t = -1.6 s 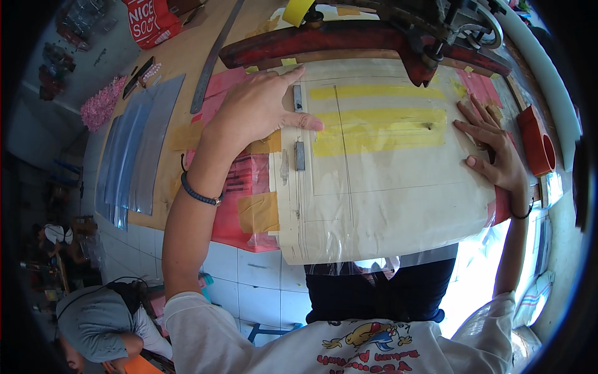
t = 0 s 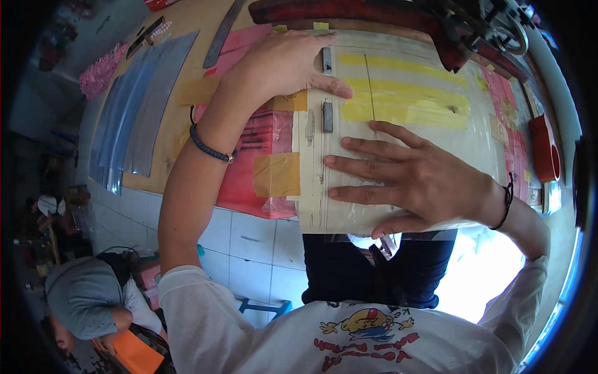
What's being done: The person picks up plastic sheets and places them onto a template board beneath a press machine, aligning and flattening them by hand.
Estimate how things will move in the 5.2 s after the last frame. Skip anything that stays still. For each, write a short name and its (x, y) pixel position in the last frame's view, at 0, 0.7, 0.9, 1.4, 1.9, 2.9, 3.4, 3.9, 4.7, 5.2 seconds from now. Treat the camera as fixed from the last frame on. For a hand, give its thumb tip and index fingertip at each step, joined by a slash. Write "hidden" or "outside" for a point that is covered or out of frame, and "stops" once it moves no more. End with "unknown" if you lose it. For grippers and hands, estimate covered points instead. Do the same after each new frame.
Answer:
clear plastic sheet: (419, 136) (414, 125) (416, 124) (412, 124) (415, 129) (406, 127) (411, 127) (416, 132) stops
left hand: (346, 102)/(330, 35) (339, 103)/(326, 35) (340, 103)/(327, 36) (336, 108)/(322, 39) (336, 104)/(323, 38) (349, 94)/(326, 48) (343, 96)/(326, 51) (337, 101)/(324, 43) (331, 109)/(326, 43) (334, 112)/(327, 48)
right hand: (373, 242)/(338, 197) (378, 249)/(342, 202) (382, 250)/(344, 202) (409, 249)/(363, 217) (393, 258)/(346, 226) (406, 255)/(360, 219) (413, 251)/(358, 219) unknown

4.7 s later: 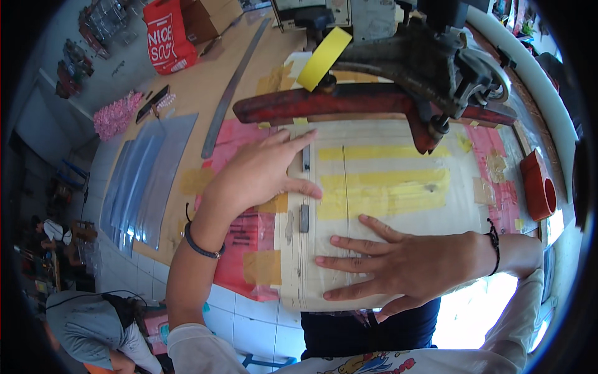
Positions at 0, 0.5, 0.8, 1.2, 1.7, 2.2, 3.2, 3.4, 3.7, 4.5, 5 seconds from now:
clear plastic sheet: (394, 213) (393, 212) (392, 208) (393, 209) (394, 209) (395, 213) (380, 215) (385, 216) (393, 211) (391, 211) (389, 202)

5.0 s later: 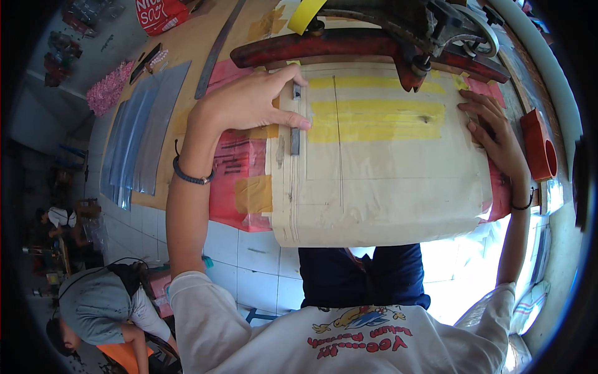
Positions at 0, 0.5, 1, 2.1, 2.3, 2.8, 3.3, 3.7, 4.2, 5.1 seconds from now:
left hand: (303, 126)/(297, 80) (289, 120)/(302, 92) (307, 176)/(294, 140) (236, 175)/(219, 150) (227, 162)/(212, 144) (225, 118)/(196, 105) unknown
right hand: (471, 124)/(464, 107) (473, 121)/(466, 108) (482, 197)/(487, 178) (506, 200)/(500, 177) (505, 203)/(499, 179) (507, 202)/(503, 176) (507, 202)/(502, 177) (509, 199)/(503, 176) (509, 199)/(504, 176) (374, 184)/(360, 144)

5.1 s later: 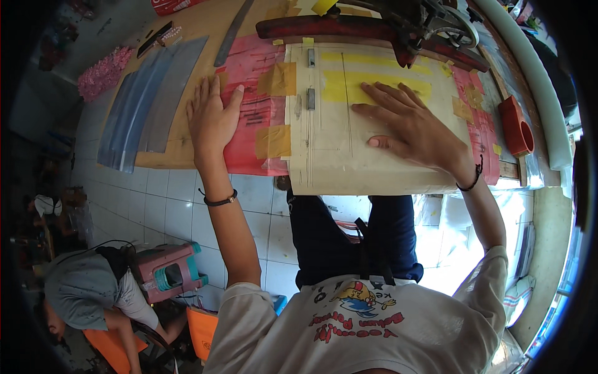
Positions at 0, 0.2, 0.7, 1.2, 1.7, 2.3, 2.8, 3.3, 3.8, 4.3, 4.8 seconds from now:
clear plastic sheet: (381, 103) (380, 105) (376, 106) (390, 106) (387, 102) (399, 88) (396, 87) (392, 85) (401, 78) (399, 78) (396, 84)
right hand: (372, 144)/(360, 111) (370, 141)/(360, 105) (399, 120)/(392, 87) (433, 133)/(433, 100) (442, 118)/(446, 94) (465, 96)/(463, 81) (463, 98)/(460, 79) (458, 105)/(457, 82) (471, 94)/(466, 86) (472, 94)/(467, 82) (478, 97)/(473, 96)

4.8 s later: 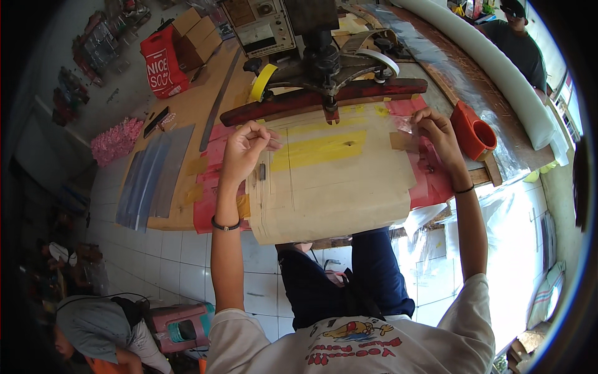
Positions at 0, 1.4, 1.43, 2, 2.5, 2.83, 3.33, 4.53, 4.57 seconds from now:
clear plastic sheet: (335, 138) (338, 167) (338, 168) (339, 169) (342, 172) (342, 171) (330, 163) (330, 168) (330, 168)
left hand: (267, 136)/(267, 137) (344, 173)/(330, 138) (337, 172)/(322, 139) (312, 171)/(289, 143) (313, 183)/(290, 151) (322, 190)/(296, 150) (310, 157)/(290, 127) (269, 147)/(268, 127) (267, 148)/(267, 127)
right hand: (419, 120)/(413, 121) (399, 132)/(394, 127) (401, 129)/(397, 125) (401, 127)/(401, 116) (402, 156)/(406, 129) (374, 168)/(371, 142) unknown

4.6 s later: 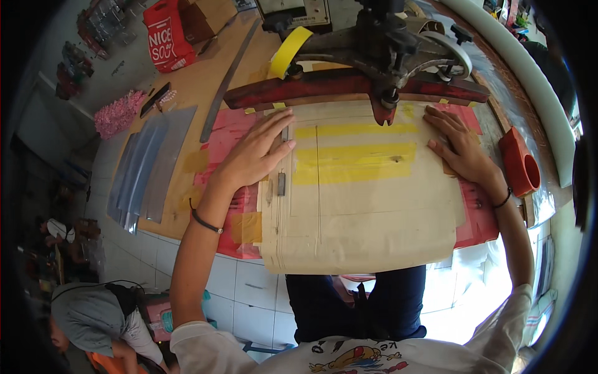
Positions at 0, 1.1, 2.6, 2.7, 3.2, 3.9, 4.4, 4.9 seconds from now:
left hand: (290, 144)/(291, 117) (294, 146)/(293, 116) (292, 144)/(294, 120) (295, 143)/(294, 120) (292, 141)/(291, 119) (288, 139)/(290, 120) (285, 139)/(286, 125) (298, 154)/(292, 130)
right hand: (431, 143)/(428, 117) (442, 125)/(441, 112) (430, 145)/(430, 112) (434, 144)/(432, 115) (434, 140)/(434, 114) (444, 146)/(439, 128) (445, 151)/(440, 141) (448, 153)/(444, 146)

